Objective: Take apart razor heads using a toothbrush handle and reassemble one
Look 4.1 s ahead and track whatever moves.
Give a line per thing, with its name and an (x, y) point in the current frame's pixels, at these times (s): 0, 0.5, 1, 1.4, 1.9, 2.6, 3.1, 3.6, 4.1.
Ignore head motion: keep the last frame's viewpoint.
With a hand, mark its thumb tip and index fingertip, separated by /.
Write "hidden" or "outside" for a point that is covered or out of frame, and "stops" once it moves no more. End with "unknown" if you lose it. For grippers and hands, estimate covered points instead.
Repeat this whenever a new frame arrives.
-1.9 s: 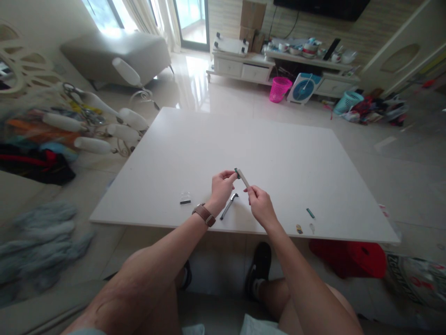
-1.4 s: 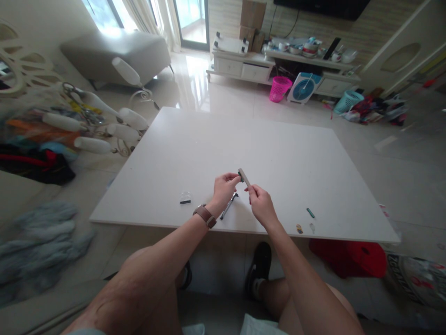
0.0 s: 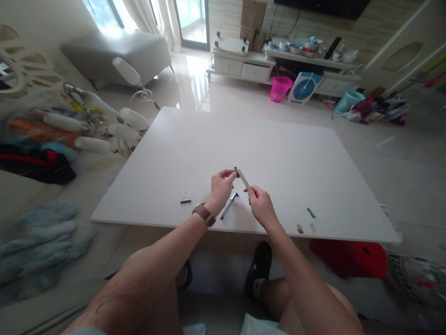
left hand: (238, 172)/(237, 173) (240, 176)/(240, 177) (241, 177)/(241, 178) stops

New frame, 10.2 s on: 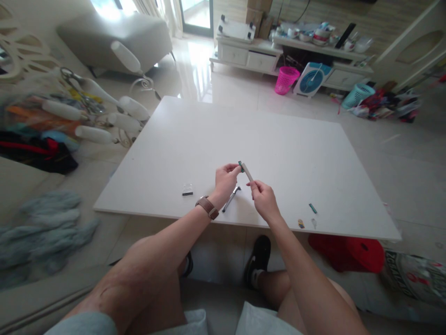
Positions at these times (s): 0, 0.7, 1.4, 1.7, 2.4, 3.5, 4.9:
beige toothbrush: (250, 178) (252, 176) (251, 177) (253, 177) (249, 177) (251, 180) (268, 172)
green and black razor head: (241, 167) (237, 162) (244, 170) (243, 167) (240, 165) (239, 163) (256, 174)
left hand: (242, 167)/(242, 168) (238, 163)/(238, 164) (244, 171)/(244, 172) (243, 168)/(243, 168) (241, 165)/(241, 167) (240, 165)/(240, 166) (252, 177)/(253, 177)
right hand: (251, 182)/(246, 187) (253, 180)/(249, 187) (251, 181)/(247, 186) (253, 181)/(248, 187) (250, 182)/(246, 188) (252, 184)/(249, 194) (254, 179)/(255, 176)

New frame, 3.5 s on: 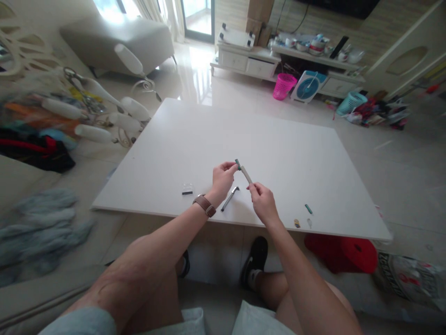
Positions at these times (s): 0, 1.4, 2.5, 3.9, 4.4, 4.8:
beige toothbrush: (249, 180) (265, 172) (249, 174) (248, 177) stops
green and black razor head: (238, 164) (254, 174) (238, 164) (241, 170) (236, 164) (239, 167)
left hand: (239, 165)/(239, 166) (250, 177)/(251, 177) (239, 165)/(238, 164) (241, 171)/(241, 171) (237, 164)/(236, 164) (241, 168)/(240, 169)
right hand: (250, 184)/(247, 193) (252, 178)/(253, 177) (249, 178)/(247, 186) (248, 180)/(246, 189) stops

